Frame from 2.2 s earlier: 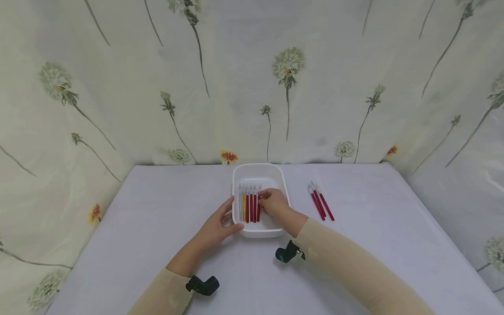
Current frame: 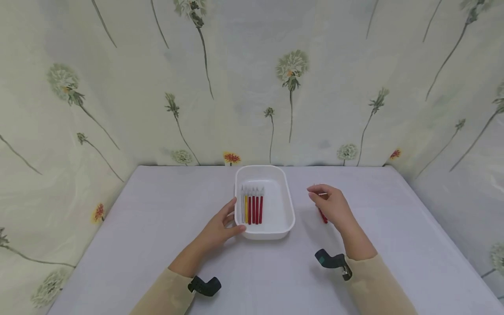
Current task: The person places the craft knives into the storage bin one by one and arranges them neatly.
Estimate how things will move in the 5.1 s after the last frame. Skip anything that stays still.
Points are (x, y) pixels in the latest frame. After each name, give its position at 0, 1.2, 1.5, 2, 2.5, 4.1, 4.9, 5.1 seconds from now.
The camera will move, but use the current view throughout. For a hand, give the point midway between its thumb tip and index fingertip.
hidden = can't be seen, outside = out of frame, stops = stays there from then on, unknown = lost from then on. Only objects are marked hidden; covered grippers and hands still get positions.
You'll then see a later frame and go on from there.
red craft knife with clear cap: hidden (328, 207) (329, 207) (329, 207) (331, 206) (311, 193) (282, 193) (277, 194)
right hand: (317, 191) (331, 200) (331, 201) (332, 203) (334, 200) (317, 188) (288, 188) (284, 188)

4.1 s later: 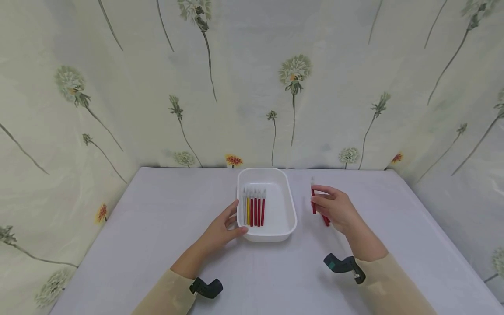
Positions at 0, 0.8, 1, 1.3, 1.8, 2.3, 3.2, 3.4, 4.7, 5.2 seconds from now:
red craft knife with clear cap: (313, 196) (284, 195) (279, 196) (273, 198) (269, 201) (268, 201) (268, 203) (268, 203) (277, 209) (277, 209)
right hand: (319, 190) (291, 190) (286, 191) (280, 193) (276, 195) (276, 198) (275, 199) (275, 199) (276, 194) (285, 189)

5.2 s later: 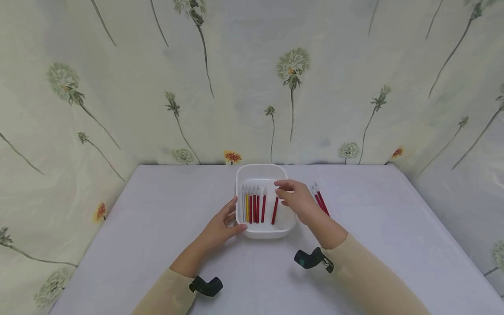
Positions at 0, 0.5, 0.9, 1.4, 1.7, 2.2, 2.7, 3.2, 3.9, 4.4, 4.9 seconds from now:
red craft knife with clear cap: (322, 200) (322, 200) (322, 200) (322, 200) (322, 202) (322, 202) (325, 202) (326, 202) (332, 204) (330, 201) (325, 198)
right hand: (284, 186) (303, 187) (317, 190) (327, 193) (327, 194) (327, 196) (329, 198) (331, 199) (335, 198) (334, 196) (330, 193)

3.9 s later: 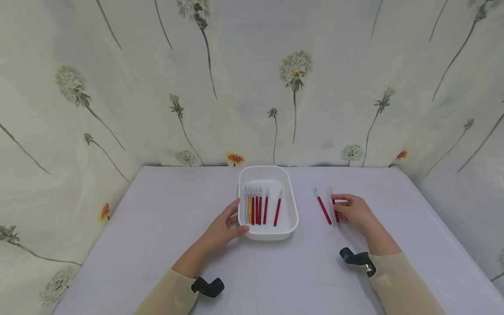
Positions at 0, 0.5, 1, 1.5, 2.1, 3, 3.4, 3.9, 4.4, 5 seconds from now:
red craft knife with clear cap: (335, 206) (333, 203) (328, 200) (319, 196) (298, 194) (278, 194) (271, 195) (269, 199) stops
right hand: (338, 200) (337, 198) (332, 195) (324, 191) (306, 188) (286, 189) (279, 191) (277, 195) stops

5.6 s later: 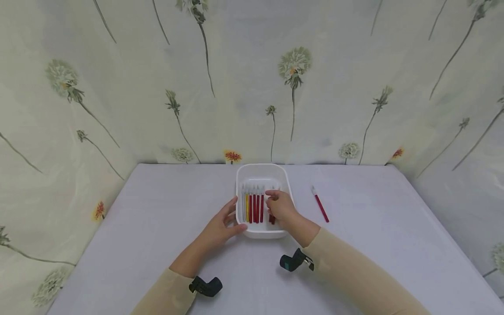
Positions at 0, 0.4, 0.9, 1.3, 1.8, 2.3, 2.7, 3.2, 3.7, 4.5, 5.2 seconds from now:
right hand: (275, 195) (276, 191) (288, 184) (303, 185) (319, 191) (324, 195) (324, 200) (326, 203) (328, 204) (330, 201) (324, 194)

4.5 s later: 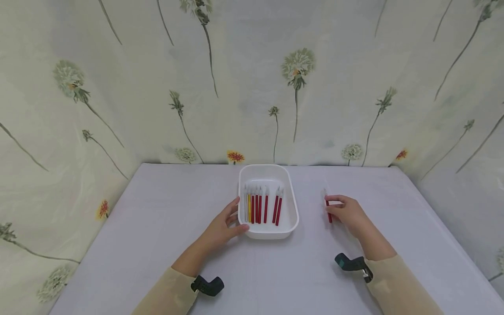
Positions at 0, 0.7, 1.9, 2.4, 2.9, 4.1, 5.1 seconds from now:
red craft knife with clear cap: (328, 206) (322, 200) (297, 194) (284, 194) (273, 196) (268, 199) (269, 201)
right hand: (332, 202) (327, 195) (302, 191) (290, 190) (280, 194) (275, 196) (275, 197)

